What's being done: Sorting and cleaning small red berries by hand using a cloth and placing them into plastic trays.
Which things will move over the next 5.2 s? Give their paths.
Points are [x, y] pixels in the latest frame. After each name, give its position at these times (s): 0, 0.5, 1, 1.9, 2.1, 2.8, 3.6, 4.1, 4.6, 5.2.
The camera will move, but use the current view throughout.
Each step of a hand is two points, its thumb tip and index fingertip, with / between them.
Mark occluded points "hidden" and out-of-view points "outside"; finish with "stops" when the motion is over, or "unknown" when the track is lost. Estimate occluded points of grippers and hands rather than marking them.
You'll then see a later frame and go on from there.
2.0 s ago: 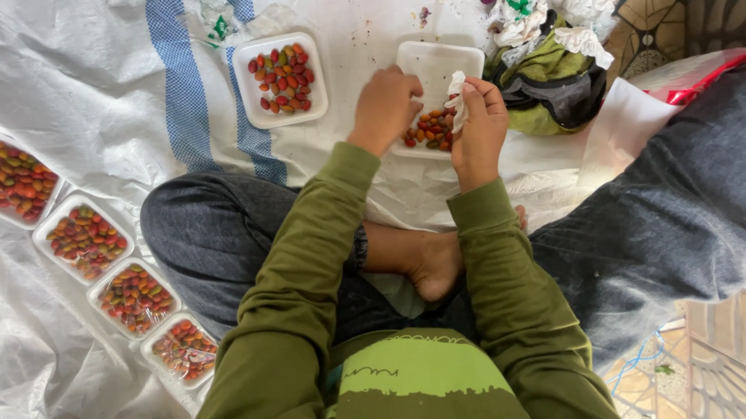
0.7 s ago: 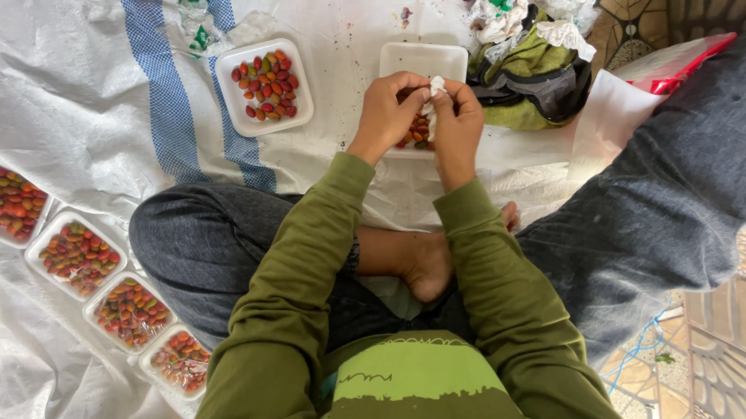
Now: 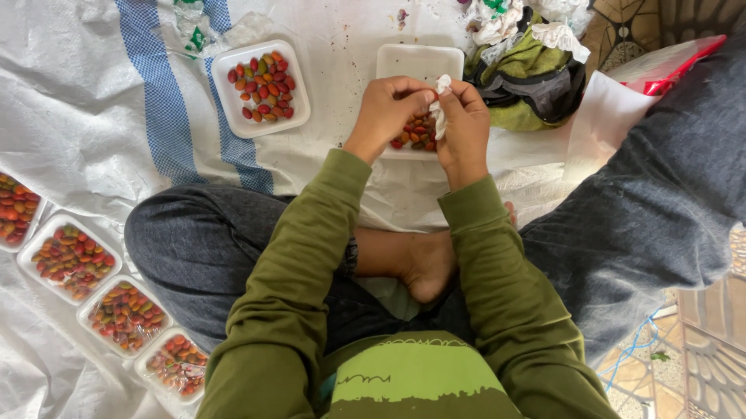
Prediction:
crumpled white tissue: [439, 100] [439, 96] [441, 87] [441, 87] [432, 99] [438, 92] [416, 97] [414, 102] [417, 100] [428, 97]
left hand: [431, 93]/[435, 93] [435, 101]/[439, 96] [436, 95]/[437, 96] [433, 91]/[437, 91] [426, 91]/[432, 91] [435, 93]/[436, 88] [415, 56]/[407, 95] [312, 35]/[300, 70] [250, 83]/[221, 89] [394, 116]/[394, 116]
right hand: [441, 91]/[441, 85] [444, 92]/[438, 88] [443, 89]/[441, 84] [444, 86]/[440, 83] [436, 89]/[433, 87] [442, 86]/[438, 82] [416, 98]/[410, 96] [417, 96]/[411, 95] [420, 92]/[415, 92] [430, 89]/[427, 87]

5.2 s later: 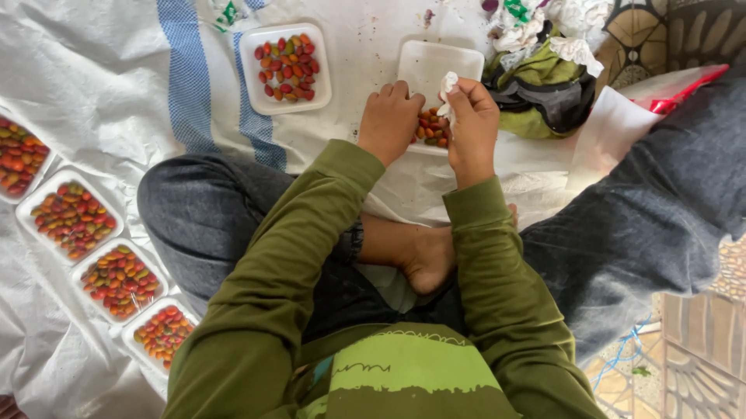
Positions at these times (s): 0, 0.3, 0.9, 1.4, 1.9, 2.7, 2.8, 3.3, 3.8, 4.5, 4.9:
crumpled white tissue: [448, 93] [435, 96] [431, 91] [427, 92] [434, 92] [436, 92] [435, 91] [439, 89] [446, 89] [439, 89] [441, 93]
left hand: [410, 111]/[410, 111] [429, 102]/[425, 104] [429, 96]/[434, 89] [428, 91]/[429, 86] [433, 94]/[434, 90] [432, 92]/[431, 95] [431, 92]/[430, 95] [429, 87]/[436, 83] [439, 92]/[443, 87] [433, 95]/[442, 82] [435, 96]/[441, 91]
right hand: [451, 86]/[448, 84] [442, 92]/[438, 88] [438, 94]/[437, 95] [435, 95]/[434, 98] [442, 96]/[441, 97] [444, 96]/[443, 98] [441, 95]/[440, 98] [443, 93]/[443, 96] [449, 91]/[448, 96] [441, 94]/[444, 97] [444, 96]/[448, 97]

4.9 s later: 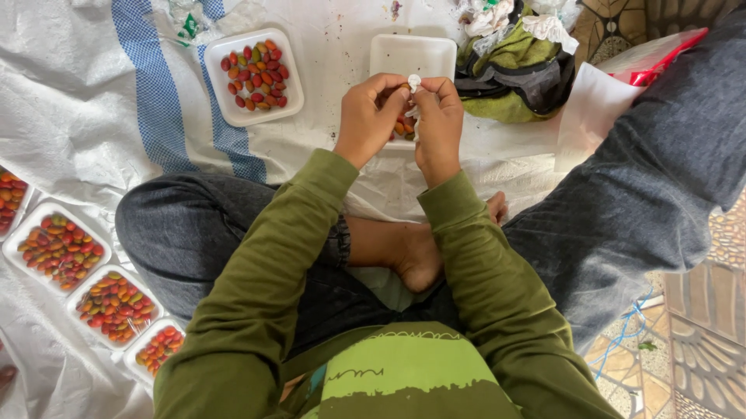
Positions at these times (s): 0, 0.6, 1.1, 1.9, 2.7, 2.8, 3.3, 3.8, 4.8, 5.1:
crumpled white tissue: [414, 87] [392, 105] [392, 105] [421, 103] [411, 93] [398, 90] [397, 94] [395, 92] [408, 87] [409, 88]
small orange-green berry: [407, 87] [401, 69] [387, 61] hidden hidden hidden hidden hidden hidden hidden
left hand: [406, 91]/[412, 86] [395, 71]/[406, 63] [380, 51]/[392, 73] [286, 76]/[292, 71] [392, 107]/[390, 105] [390, 101]/[394, 99] [393, 97]/[397, 94] [392, 89]/[394, 84] [406, 91]/[404, 85] [409, 101]/[412, 91]
right hand: [418, 90]/[421, 91] [395, 102]/[395, 102] [399, 102]/[399, 99] [427, 88]/[426, 82] [413, 105]/[411, 68] [402, 109]/[399, 69] [406, 98]/[394, 77] [405, 93]/[399, 73] [418, 90]/[408, 74] [421, 93]/[410, 75]

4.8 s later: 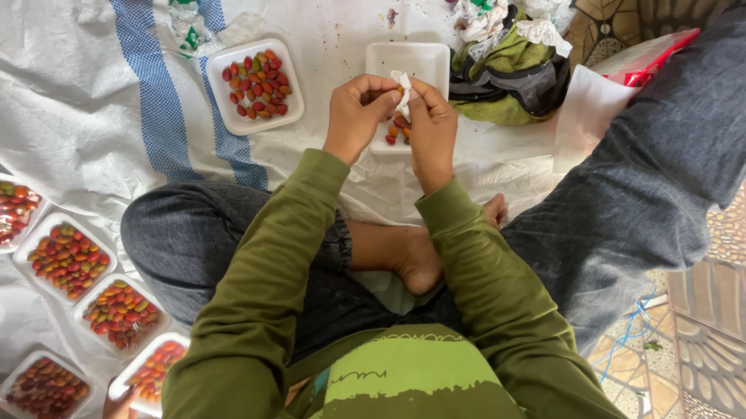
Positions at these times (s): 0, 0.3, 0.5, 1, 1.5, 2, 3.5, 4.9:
crumpled white tissue: [402, 90] [404, 91] [410, 89] [411, 86] [409, 78] [406, 90] [384, 95] [429, 85]
small orange berry: [400, 90] [402, 98] [406, 97] [407, 101] [418, 96] [380, 77] [287, 99] [287, 99]
left hand: [400, 94]/[399, 88] [403, 103]/[406, 94] [405, 99]/[410, 89] [410, 105]/[413, 91] [412, 85]/[427, 108] [374, 68]/[383, 96] [388, 99]/[396, 97] [422, 91]/[431, 86]
right hand: [412, 92]/[402, 77] [415, 96]/[405, 78] [418, 90]/[409, 75] [422, 93]/[414, 73] [408, 90]/[405, 79] [418, 92]/[410, 76] [389, 109]/[384, 95] [437, 83]/[429, 72]

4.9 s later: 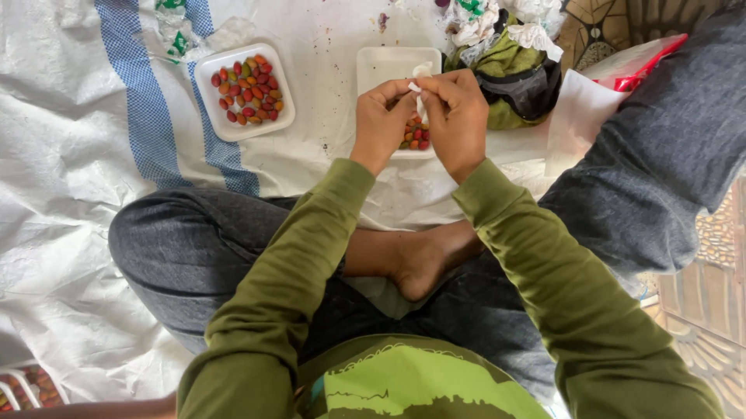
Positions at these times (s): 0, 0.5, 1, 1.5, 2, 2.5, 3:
crumpled white tissue: [420, 90] [434, 88] [429, 94] [436, 105] [433, 87] [429, 93] [424, 95]

